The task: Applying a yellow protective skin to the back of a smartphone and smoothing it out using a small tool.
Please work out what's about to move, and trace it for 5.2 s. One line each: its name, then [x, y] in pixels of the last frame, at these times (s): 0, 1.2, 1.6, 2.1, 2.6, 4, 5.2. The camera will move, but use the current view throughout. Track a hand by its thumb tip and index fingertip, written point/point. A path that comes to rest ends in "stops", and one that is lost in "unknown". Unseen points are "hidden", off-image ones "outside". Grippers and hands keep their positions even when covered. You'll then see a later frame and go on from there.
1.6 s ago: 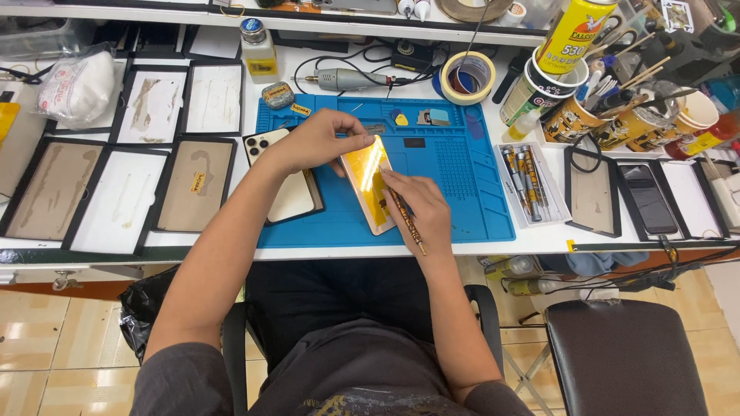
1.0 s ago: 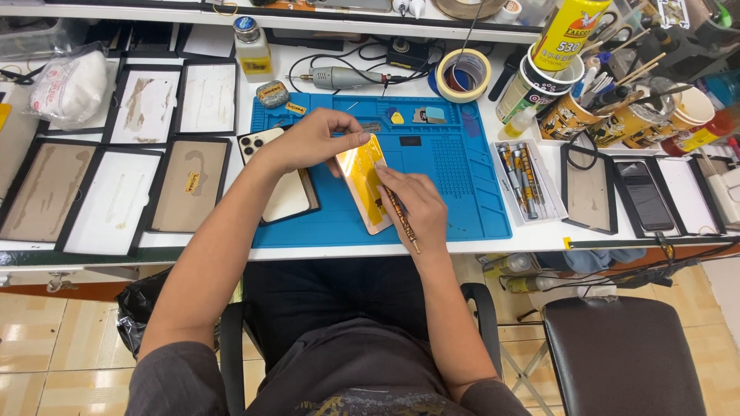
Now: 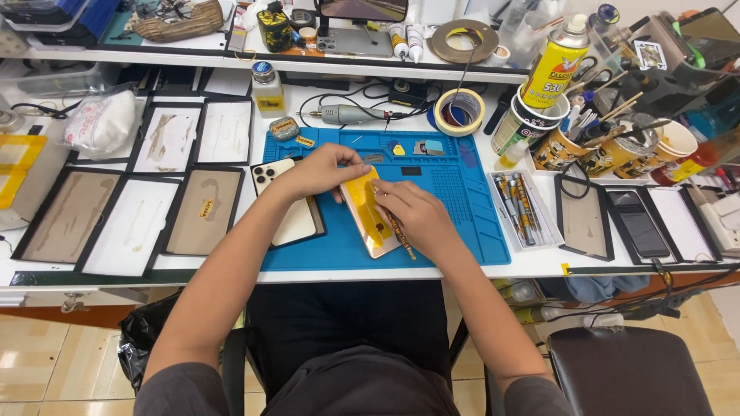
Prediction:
orange patterned precision knife: [399, 231] [413, 232] [414, 229] [420, 226] [417, 227] [411, 229] [423, 223]
left hand: [370, 169]/[368, 176] [371, 168]/[370, 176] [375, 172]/[377, 170] [378, 166]/[377, 184] [373, 175]/[381, 156] [375, 181]/[379, 185] [364, 159]/[362, 142]
right hand: [377, 208]/[374, 199] [382, 203]/[377, 199] [386, 201]/[378, 199] [395, 193]/[382, 190] [391, 194]/[382, 193] [380, 204]/[378, 198] [390, 189]/[390, 183]

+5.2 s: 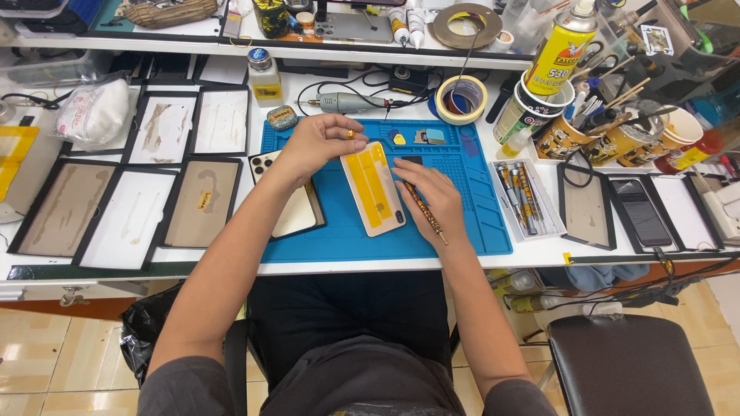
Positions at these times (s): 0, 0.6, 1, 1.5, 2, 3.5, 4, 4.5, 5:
gold smartphone with yellow film: [372, 190] [368, 190] [369, 191] [366, 192] [365, 195] [370, 202] stops
orange patterned precision knife: [425, 213] [425, 215] [425, 216] [421, 221] [418, 223] [412, 228] [417, 228] stops
left hand: [364, 148]/[362, 130] [367, 140]/[367, 136] [365, 141]/[367, 140] [370, 146]/[369, 145] [372, 147]/[368, 149] [377, 151]/[373, 151] [378, 155]/[374, 153] [374, 156]/[370, 155] [367, 165]/[364, 155]
right hand: [391, 178]/[391, 172] [393, 186]/[387, 175] [393, 186]/[388, 176] [384, 189]/[382, 180] [379, 193]/[383, 182] [382, 192]/[376, 184] [387, 193]/[376, 184] [391, 186]/[380, 180] [387, 182]/[385, 178]

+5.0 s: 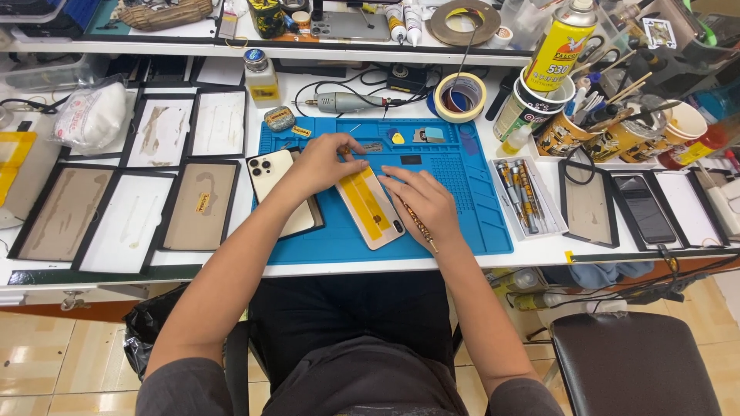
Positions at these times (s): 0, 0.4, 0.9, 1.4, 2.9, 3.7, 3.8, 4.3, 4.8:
orange patterned precision knife: [417, 224] [416, 223] [411, 185] [405, 206] [410, 183] [421, 174] [423, 172] [430, 165] [432, 163]
left hand: [365, 164]/[361, 154] [364, 166]/[362, 157] [363, 154]/[366, 135] [365, 157]/[372, 140] [363, 133]/[372, 128] [365, 142]/[371, 133] [365, 141]/[371, 133] [367, 141]/[371, 137] [357, 126]/[361, 131]
right hand: [384, 182]/[382, 178] [379, 184]/[378, 181] [379, 142]/[368, 136] [372, 161]/[359, 154] [374, 156]/[367, 152] [384, 152]/[372, 156] [385, 150]/[371, 155] [389, 146]/[377, 150] [393, 142]/[382, 145]

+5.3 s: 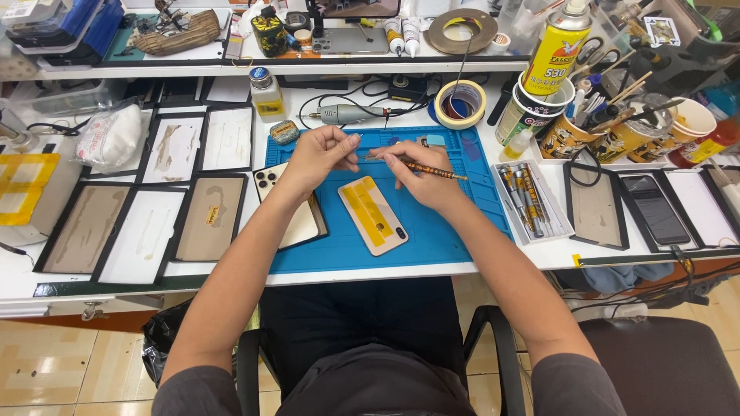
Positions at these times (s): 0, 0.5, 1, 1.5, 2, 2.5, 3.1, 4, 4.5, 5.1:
left hand: [358, 135]/[356, 147] [361, 140]/[351, 152] [365, 151]/[355, 158] [367, 154]/[363, 157] [364, 144]/[360, 156] [362, 142]/[364, 149] [364, 147]/[366, 141] [366, 158]/[367, 147] [364, 144]/[368, 143] [365, 147]/[367, 150]

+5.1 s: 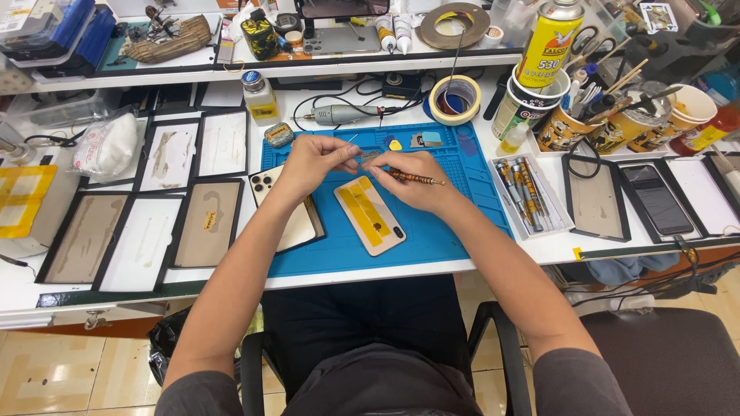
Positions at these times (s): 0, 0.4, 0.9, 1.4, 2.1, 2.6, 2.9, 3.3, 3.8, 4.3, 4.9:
orange patterned precision knife: [410, 177] [411, 178] [410, 178] [410, 178] [410, 179] [407, 180] [406, 182] [404, 182] [403, 182] [402, 183] [402, 191]
left hand: [357, 148]/[360, 150] [358, 151]/[360, 155] [360, 155]/[359, 156] [358, 152]/[357, 159] [335, 122]/[345, 154] [348, 136]/[351, 152] [346, 146]/[350, 142] [348, 152]/[351, 145] [336, 143]/[348, 132] [336, 147]/[335, 144] [358, 181]/[349, 184]
right hand: [372, 162]/[364, 167] [371, 164]/[365, 168] [371, 164]/[365, 168] [371, 165]/[366, 170] [371, 165]/[364, 170] [370, 167]/[364, 172] [370, 168]/[362, 169] [370, 169]/[362, 169] [371, 171]/[363, 171] [370, 174]/[363, 174] [368, 220]/[354, 226]

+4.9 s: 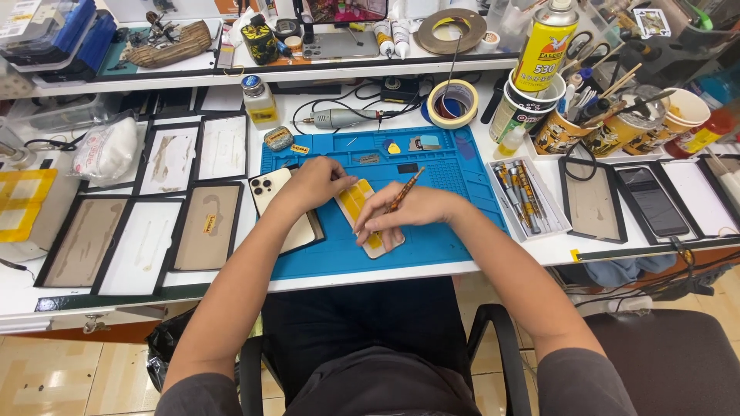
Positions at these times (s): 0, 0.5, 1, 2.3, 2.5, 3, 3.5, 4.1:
gold smartphone with yellow film: [369, 217] [373, 215] [361, 193] [357, 190] [357, 189] [357, 190] [354, 183] [355, 183]
orange patterned precision knife: [400, 194] [396, 194] [441, 139] [426, 151] [423, 156] [421, 159] [427, 162] [415, 176]
left hand: [356, 184]/[348, 188] [362, 178]/[357, 177] [356, 157]/[355, 152] [349, 142]/[353, 150] [350, 141]/[353, 149] [348, 142]/[357, 152] [342, 136]/[351, 144] [342, 136]/[351, 140]
right hand: [366, 223]/[353, 229] [361, 225]/[348, 229] [430, 118]/[397, 130] [394, 141]/[387, 138] [390, 146]/[385, 141] [389, 146]/[385, 138] [384, 146]/[376, 137] [372, 163]/[366, 155]

